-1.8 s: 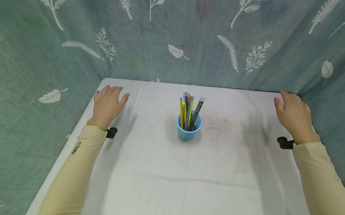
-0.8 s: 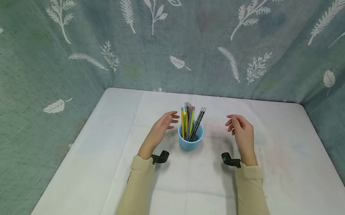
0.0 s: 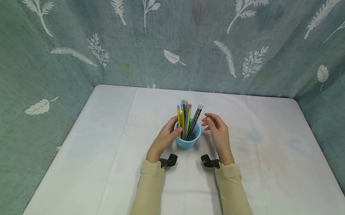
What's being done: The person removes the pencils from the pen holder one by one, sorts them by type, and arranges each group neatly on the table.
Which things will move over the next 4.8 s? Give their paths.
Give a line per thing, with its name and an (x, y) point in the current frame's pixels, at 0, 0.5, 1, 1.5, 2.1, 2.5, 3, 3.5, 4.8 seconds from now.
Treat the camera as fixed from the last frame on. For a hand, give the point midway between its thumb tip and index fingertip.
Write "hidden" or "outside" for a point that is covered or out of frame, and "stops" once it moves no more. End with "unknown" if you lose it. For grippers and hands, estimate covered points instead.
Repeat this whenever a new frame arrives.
black striped pencil: hidden hidden (195, 122) (194, 124) (196, 122) (210, 119) (221, 115) (224, 118) (212, 134)
left hand: (176, 122) (179, 128) (181, 128) (183, 126) (182, 127) (183, 127) (183, 126) (183, 123) (182, 123)
right hand: (201, 118) (191, 117) (189, 120) (188, 125) (187, 127) (200, 120) (214, 115) (216, 117) (204, 129)

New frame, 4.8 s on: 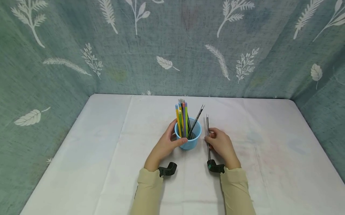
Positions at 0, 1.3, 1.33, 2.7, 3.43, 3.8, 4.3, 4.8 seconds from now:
right hand: (200, 133) (204, 125) (204, 125) (186, 124) stops

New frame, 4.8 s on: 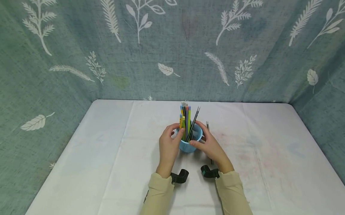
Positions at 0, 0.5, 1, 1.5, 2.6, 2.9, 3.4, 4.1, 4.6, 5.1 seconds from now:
yellow pencil with blue cap: (181, 129) (181, 129) (179, 128) (176, 126) (169, 121) (167, 122) (165, 124) (168, 130) (171, 134) (171, 138)
left hand: (176, 127) (176, 127) (174, 126) (171, 123) (165, 119) (162, 119) (160, 120) (163, 125) (165, 128) (166, 129)

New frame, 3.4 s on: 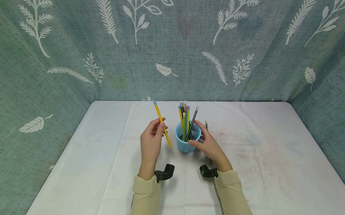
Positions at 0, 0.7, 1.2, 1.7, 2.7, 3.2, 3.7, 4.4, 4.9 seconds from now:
yellow pencil with blue cap: (163, 124) (166, 130) (169, 134) (170, 138) (168, 142) (168, 141) (168, 143) stops
left hand: (158, 121) (162, 125) (163, 128) (165, 130) (164, 133) (164, 136) (165, 138) (165, 137) (165, 132)

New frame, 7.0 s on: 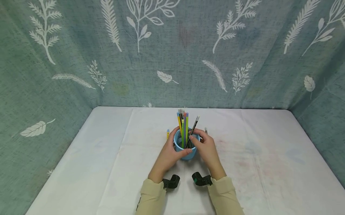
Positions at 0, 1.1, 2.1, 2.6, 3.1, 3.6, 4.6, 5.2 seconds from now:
black striped pencil: (192, 132) (194, 133) (205, 131) (208, 127) (212, 127) (220, 126) (207, 131) (208, 136)
right hand: (183, 133) (184, 135) (196, 130) (197, 127) (203, 125) (212, 124) (200, 128) (199, 132)

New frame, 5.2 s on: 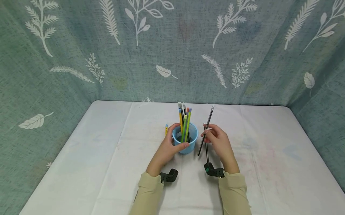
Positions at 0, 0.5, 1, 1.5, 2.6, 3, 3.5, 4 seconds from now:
black striped pencil: (206, 131) (205, 137) (209, 140) (210, 140) stops
right hand: (197, 128) (197, 132) (201, 134) (202, 134) (205, 134) (206, 129) (202, 125) (191, 125)

